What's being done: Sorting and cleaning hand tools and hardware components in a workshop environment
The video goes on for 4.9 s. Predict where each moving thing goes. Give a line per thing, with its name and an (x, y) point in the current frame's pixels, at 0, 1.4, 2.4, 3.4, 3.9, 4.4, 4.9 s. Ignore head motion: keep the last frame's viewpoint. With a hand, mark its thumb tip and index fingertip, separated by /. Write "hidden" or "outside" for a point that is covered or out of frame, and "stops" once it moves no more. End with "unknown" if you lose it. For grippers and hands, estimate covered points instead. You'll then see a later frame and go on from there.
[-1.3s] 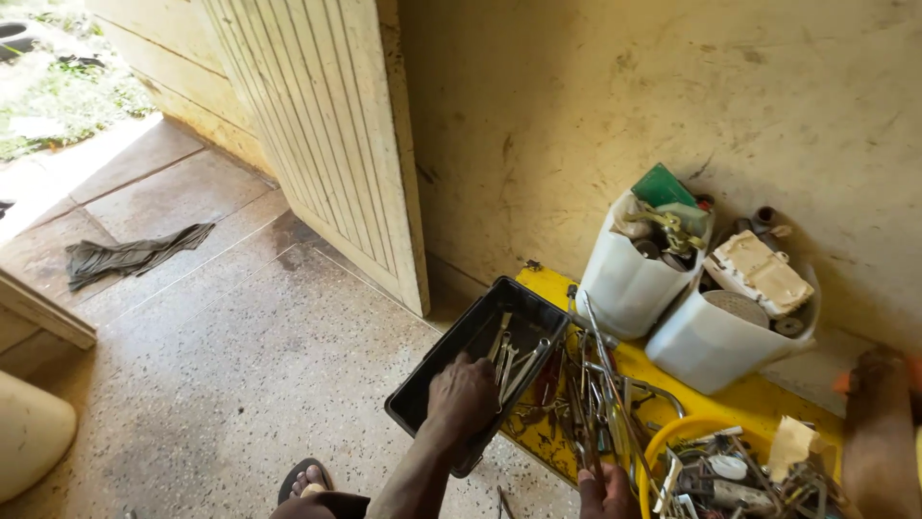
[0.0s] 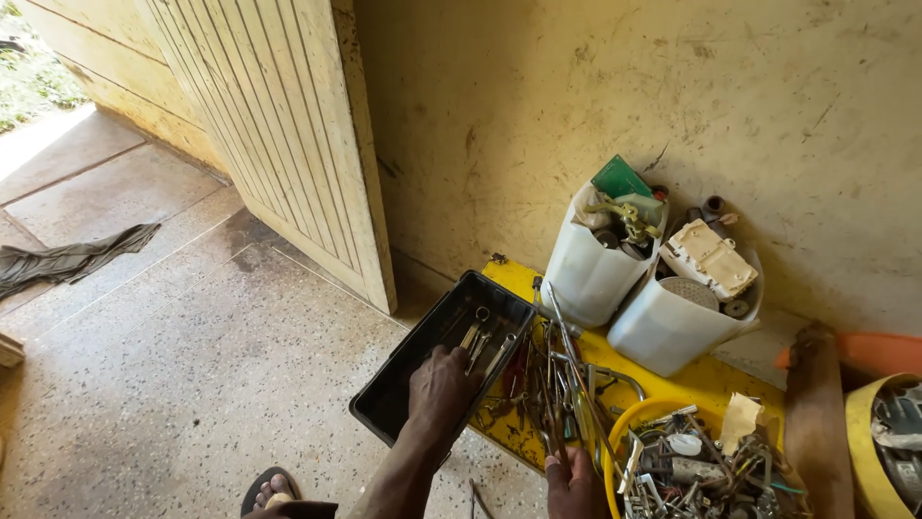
black plastic tray: (444, 360) (444, 360) (444, 360) (444, 360) (454, 374) (461, 362) (462, 354)
small hex key: hidden hidden (521, 465) (455, 444) (423, 434) stops
small hex key: hidden hidden (499, 421) (499, 421) (515, 421) (531, 422) (546, 422)
left hand: (482, 370)/(468, 364) (491, 429)/(511, 424) (510, 455)/(519, 470) (423, 430)/(433, 430) (380, 434)/(427, 425) (456, 454)/(442, 458) (460, 451)/(461, 403)
right hand: (552, 456)/(555, 459) (534, 487)/(534, 488) (528, 489)/(528, 494) unknown

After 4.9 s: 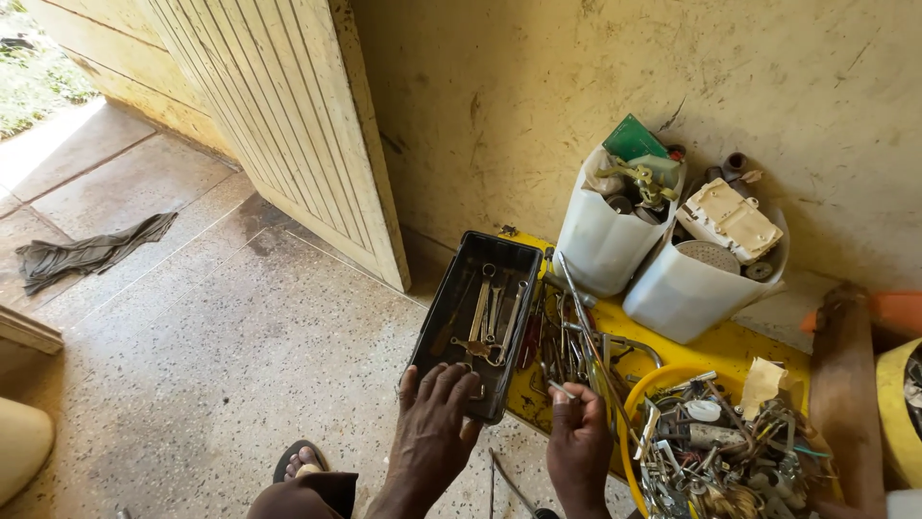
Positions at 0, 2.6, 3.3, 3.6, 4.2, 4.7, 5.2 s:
flat rusty metal blade: hidden hidden hidden hidden hidden (569, 374) (560, 404)
small hex key: (562, 391) (478, 398) (478, 398) (478, 398) (478, 398) (478, 398) hidden
left hand: (477, 421)/(476, 374) (536, 432)/(537, 441) (473, 374)/(490, 360) (558, 382)/(556, 384) (492, 367)/(499, 370) (459, 385)/(456, 382) (476, 371)/(496, 344)
right hand: (558, 399)/(565, 391) (542, 499)/(533, 501) unknown

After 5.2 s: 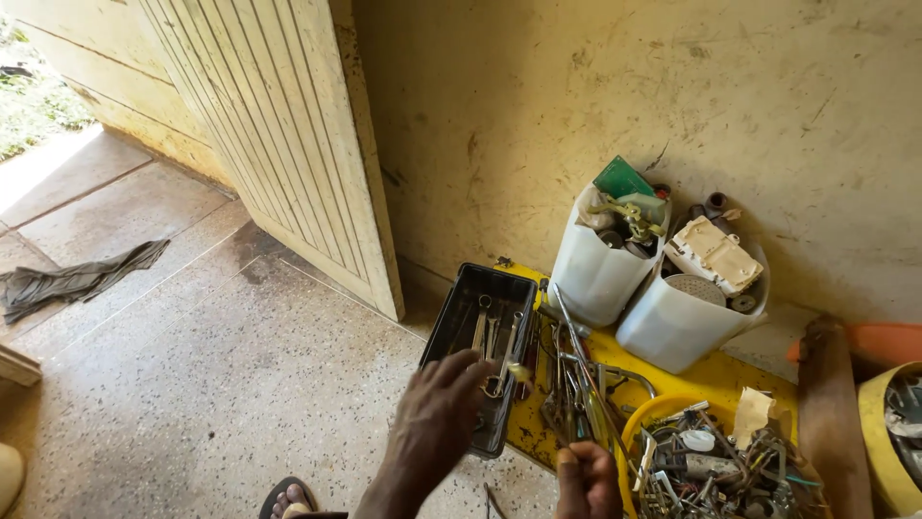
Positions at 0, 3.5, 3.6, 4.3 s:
left hand: (475, 396)/(495, 369) (532, 408)/(534, 434) (501, 389)/(508, 414) (452, 401)/(458, 403)
right hand: (561, 454)/(564, 453) (574, 447)/(556, 444) stops

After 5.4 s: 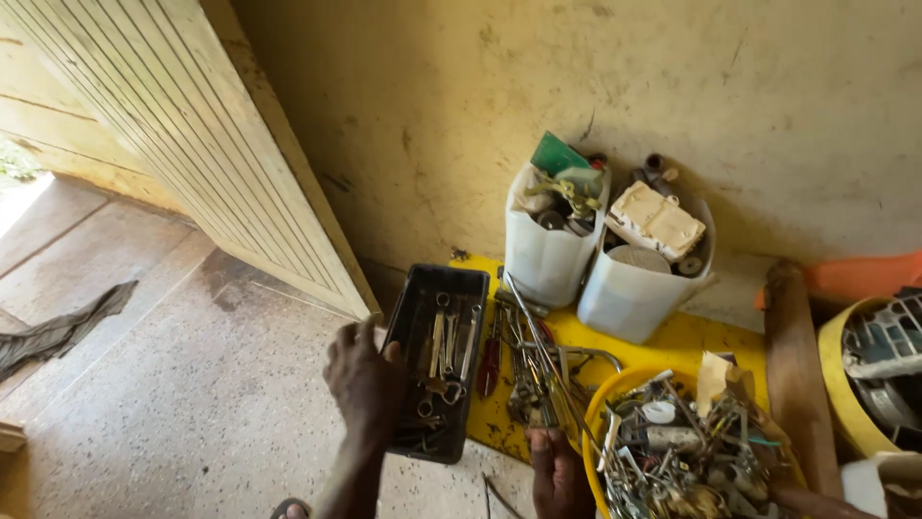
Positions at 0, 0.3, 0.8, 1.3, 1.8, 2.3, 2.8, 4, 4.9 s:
flat rusty metal blade: hidden hidden (476, 460) (378, 426) (381, 420) (379, 414) (380, 413) stops
adjustable wrench: (520, 386) (520, 386) (520, 386) (520, 386) (509, 380) (496, 372) (434, 355) stops
red-handled screwdriver: (488, 365) (488, 365) (488, 365) (488, 365) hidden hidden hidden (401, 336) (392, 358)
left hand: (400, 352)/(382, 321) (384, 372)/(388, 356) (479, 469)/(496, 476) (376, 423)/(398, 430) (374, 418)/(396, 410) (374, 412)/(391, 405) (375, 414)/(393, 411) (375, 418)/(393, 417) (381, 418)/(399, 416)
right hand: (539, 439)/(528, 437) (539, 432)/(532, 430) (472, 515)/(482, 445) (519, 407)/(533, 375) (533, 396)/(541, 397) (518, 401)/(516, 389) (454, 336)/(462, 343) (403, 338)/(427, 322) (408, 357)/(405, 328)

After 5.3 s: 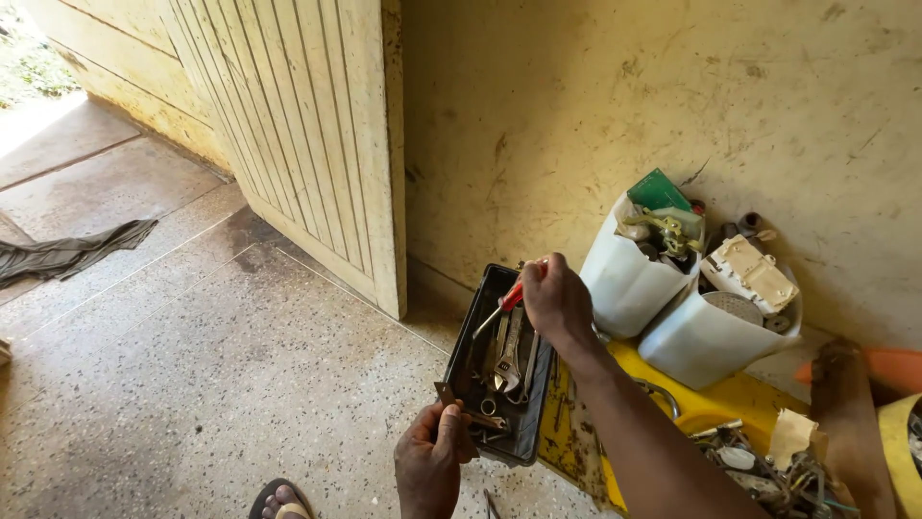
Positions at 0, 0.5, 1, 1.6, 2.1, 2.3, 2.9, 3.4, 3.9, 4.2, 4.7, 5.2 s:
red-handled screwdriver: (506, 303) (497, 330) stops
thin metal rod: hidden hidden hidden (558, 368) (566, 352) (562, 348) (534, 352) stops
yellow-handled screwdriver: hidden hidden hidden hidden hidden hidden hidden (629, 380) (564, 412) (526, 392) stops
left hand: (451, 407)/(467, 410) (455, 409)/(469, 412) (466, 416)/(478, 416) (461, 411)/(473, 409) (462, 415)/(471, 417) (462, 414)/(470, 414) (459, 414)/(470, 416) (470, 413)/(483, 418) (464, 415)/(481, 417) (465, 414)/(482, 421) (457, 415)/(471, 414) (453, 417)/(466, 413)
right hand: (533, 266)/(530, 280) (598, 305)/(585, 294) (568, 387)/(558, 394) (560, 379)/(560, 390) (564, 378)/(565, 374) (559, 388)/(558, 385) (519, 394)/(524, 395) (585, 416)/(593, 384) (550, 402)/(554, 363) (509, 368)/(525, 340) (573, 420)/(564, 405) (585, 459)/(573, 433)

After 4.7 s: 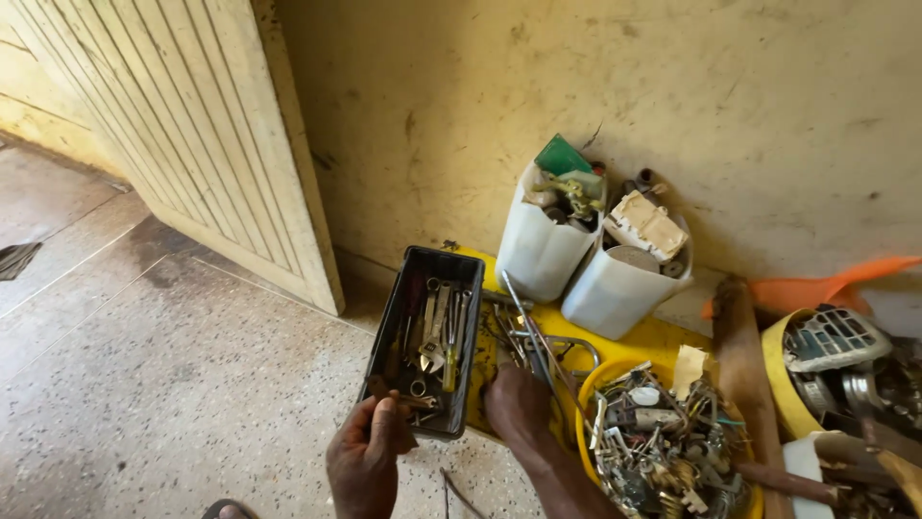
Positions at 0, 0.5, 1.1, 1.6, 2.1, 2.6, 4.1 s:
flat rusty metal blade: (386, 401) (385, 399) (384, 399) (383, 398) (387, 400) (367, 401) (370, 398)
left hand: (386, 398)/(402, 395) (383, 401)/(397, 394) (383, 399)/(399, 396) (384, 402)/(398, 398) (385, 400)/(401, 392) (366, 401)/(380, 396) (369, 398)/(384, 393)
right hand: (508, 385)/(499, 372) (518, 420)/(508, 397) (510, 402)/(522, 370) (515, 405)/(527, 367) (519, 381)/(524, 373) (487, 372)/(489, 378) (536, 421)/(540, 396)

